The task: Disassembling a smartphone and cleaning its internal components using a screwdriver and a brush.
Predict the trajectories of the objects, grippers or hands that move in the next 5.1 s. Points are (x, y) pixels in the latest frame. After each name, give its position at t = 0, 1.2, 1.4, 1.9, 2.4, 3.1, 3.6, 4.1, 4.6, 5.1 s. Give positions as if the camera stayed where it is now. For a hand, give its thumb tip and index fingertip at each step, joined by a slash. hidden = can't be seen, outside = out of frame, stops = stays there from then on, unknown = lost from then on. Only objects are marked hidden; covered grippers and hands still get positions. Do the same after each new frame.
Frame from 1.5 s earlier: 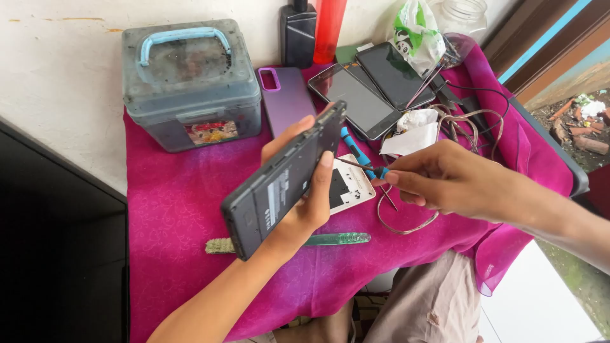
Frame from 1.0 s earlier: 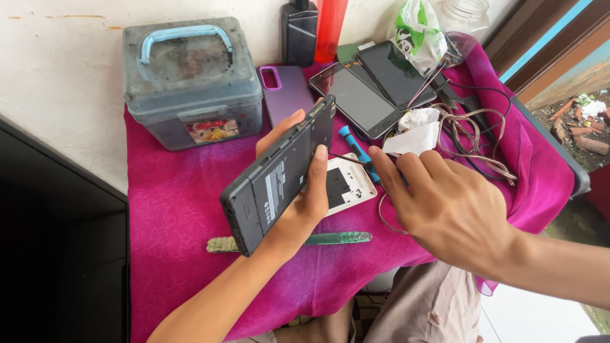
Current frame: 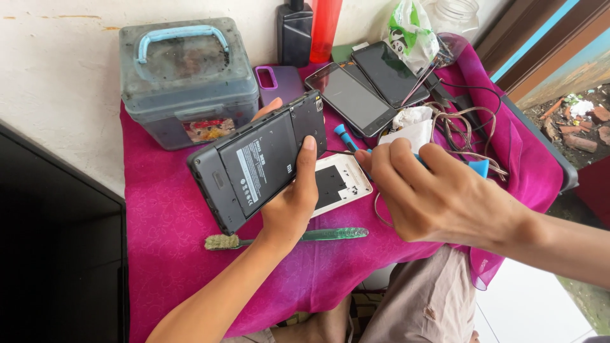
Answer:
black smartphone with back cover removed: (259, 160) (286, 140) (285, 140) (290, 143) (293, 146) (294, 150) (310, 177) (292, 174) (279, 167) (281, 171)
blue and black precision screwdriver: (373, 156) (429, 174) (421, 157) (402, 189) (405, 189) (407, 190) (407, 184) (385, 176) (376, 166) (399, 174)
left hand: (305, 137)/(280, 106) (350, 155)/(316, 106) (347, 155)/(314, 106) (351, 149)/(322, 106) (354, 152)/(326, 109) (355, 155)/(327, 111) (351, 157)/(336, 132) (331, 146)/(313, 119) (324, 142)/(310, 118) (333, 146)/(328, 121)
right hand: (363, 163)/(375, 149) (433, 167)/(414, 153) (428, 155)/(406, 137) (408, 205)/(392, 180) (412, 206)/(395, 180) (411, 207)/(392, 181) (404, 193)/(395, 193) (385, 190)/(372, 168) (388, 159)/(381, 150) (411, 190)/(377, 157)

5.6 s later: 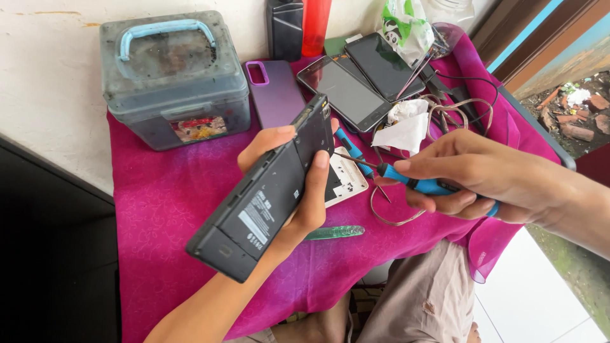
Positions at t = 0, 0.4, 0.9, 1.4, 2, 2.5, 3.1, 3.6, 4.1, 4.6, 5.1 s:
black smartphone with back cover removed: (270, 187) (256, 184) (249, 179) (239, 170) (269, 131) (272, 145) (344, 144) (306, 157) (295, 143) stops
blue and black precision screwdriver: (402, 176) (367, 163) (355, 163) (358, 157) (386, 169) (434, 148) (399, 81) (357, 73) (408, 120) (388, 129) (389, 130)
left hand: (322, 155)/(288, 131) (298, 147)/(272, 128) (295, 140)/(268, 119) (286, 131)/(261, 111) (316, 140)/(307, 113) (329, 133)/(299, 96) (337, 142)/(274, 66) (305, 116)/(311, 64) (307, 123)/(314, 80) stops
right hand: (390, 171)/(431, 215) (366, 166)/(375, 200) (372, 177)/(359, 146) (356, 162)/(347, 142) (371, 170)/(369, 161) (390, 157)/(380, 145) (375, 91)/(379, 86) (326, 108)/(322, 99) (414, 141)/(396, 115) (388, 149)/(374, 111) (390, 152)/(374, 115)

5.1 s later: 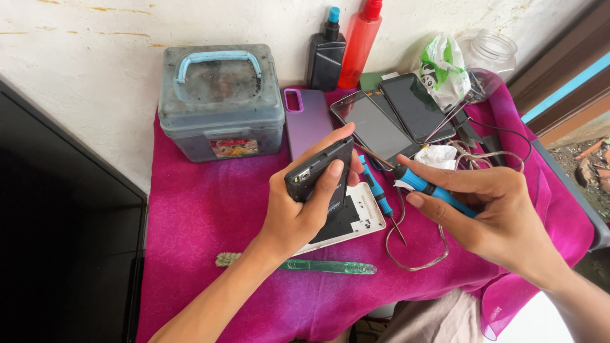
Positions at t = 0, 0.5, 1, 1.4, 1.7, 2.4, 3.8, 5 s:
black smartphone with back cover removed: (323, 178) (323, 179) (324, 180) (323, 180) (324, 178) (323, 189) (335, 207) (337, 216)
blue and black precision screwdriver: (414, 179) (415, 179) (415, 180) (415, 181) (416, 181) (420, 191) (443, 201) (430, 207)
left hand: (338, 164)/(350, 128) (338, 165)/(350, 127) (338, 166)/(349, 129) (337, 166)/(348, 128) (338, 169)/(348, 131) (341, 184)/(345, 142) (352, 200)/(357, 156) (352, 201)/(358, 162)
right hand: (412, 201)/(401, 163) (413, 202)/(402, 163) (413, 202)/(403, 163) (412, 202)/(403, 166) (415, 203)/(404, 166) (423, 209)/(408, 190) (444, 212)/(451, 213) (428, 227)/(430, 203)

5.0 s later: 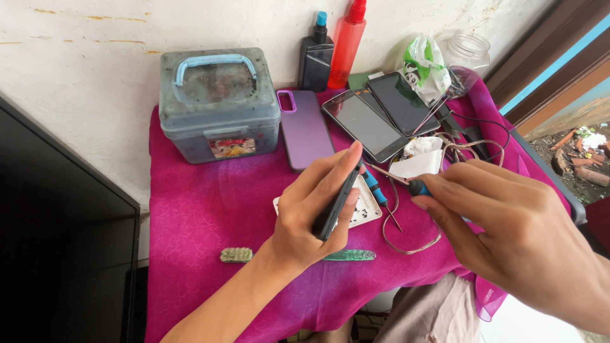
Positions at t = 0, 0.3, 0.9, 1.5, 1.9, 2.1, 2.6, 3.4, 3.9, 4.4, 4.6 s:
black smartphone with back cover removed: (338, 202) (338, 205) (326, 199) (340, 223) (337, 228) (334, 228) (338, 233) (338, 233) (341, 234) (345, 228) (339, 222)
blue and black precision screwdriver: (422, 189) (429, 187) (431, 150) (379, 173) (375, 164) (373, 166) (374, 166) (376, 173) (378, 175) (375, 169) (375, 165)
left hand: (351, 187)/(355, 150) (352, 193)/(355, 154) (267, 148)/(329, 114) (312, 153)/(368, 188) (314, 153)/(366, 200) (313, 153)/(365, 199) (334, 153)/(373, 193) (337, 152)/(374, 209) (347, 154)/(376, 208) (341, 157)/(376, 201) (330, 151)/(373, 187)
right hand: (421, 207)/(422, 185) (434, 191)/(432, 167) (402, 155)/(400, 134) (342, 203)/(334, 151) (344, 220)/(343, 165) (342, 217)/(343, 166) (346, 224)/(348, 173) (349, 221)/(347, 170) (350, 222)/(361, 173) (352, 208)/(354, 160) (345, 204)/(338, 150)

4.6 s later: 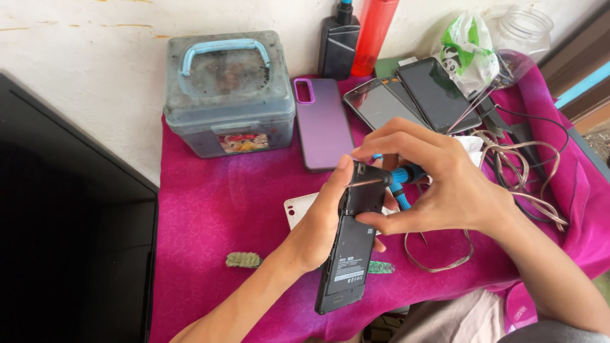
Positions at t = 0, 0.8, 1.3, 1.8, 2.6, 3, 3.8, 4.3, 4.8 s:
black smartphone with back cover removed: (353, 237) (347, 204) (356, 211) (358, 214) (370, 237) (367, 242) (364, 250) (375, 283) (363, 276)
blue and black precision screwdriver: (398, 175) (453, 173) (465, 214) (467, 221) (477, 233) (472, 233) (488, 238) (485, 272) (478, 254)
left hand: (346, 155)/(395, 196) (304, 201)/(370, 126) (374, 209)/(390, 153) (375, 209)/(390, 157) (382, 219)/(397, 174) (382, 227)/(392, 174) (380, 236)/(391, 179) (395, 249)/(408, 223) (380, 256)/(392, 208)
right hand: (360, 218)/(354, 156) (465, 184)/(424, 164) (473, 235)/(453, 195) (477, 248)/(457, 201) (500, 236)/(442, 220) (476, 258)/(460, 219) (483, 235)/(501, 192) (481, 280)/(545, 326) (485, 285)/(476, 237)

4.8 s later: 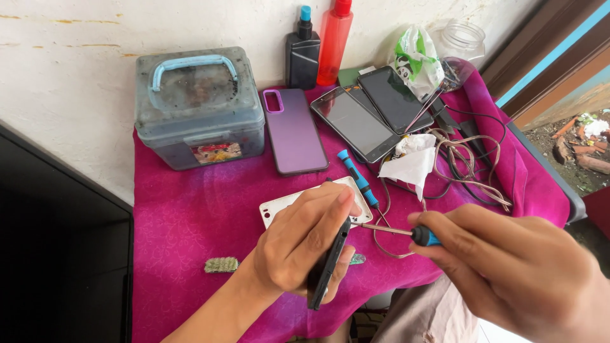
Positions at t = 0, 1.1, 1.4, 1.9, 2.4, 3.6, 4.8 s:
black smartphone with back cover removed: (329, 262) (337, 274) (338, 281) (331, 266) (331, 264) (330, 252) (301, 230)
blue and black precision screwdriver: (429, 236) (437, 267) (439, 279) (422, 262) (421, 250) (436, 231) (394, 188)
left hand: (344, 244)/(348, 200) (355, 272)/(362, 232) (357, 270)/(368, 242) (349, 269)/(349, 222) (348, 261)/(346, 212) (348, 252)/(334, 200) (324, 223)/(301, 163)
right hand: (437, 263)/(426, 221) (438, 254)/(381, 261) (436, 272)/(488, 312) (421, 280)/(400, 250) (435, 252)/(429, 223) (465, 242)/(425, 232) (423, 188)/(384, 158)

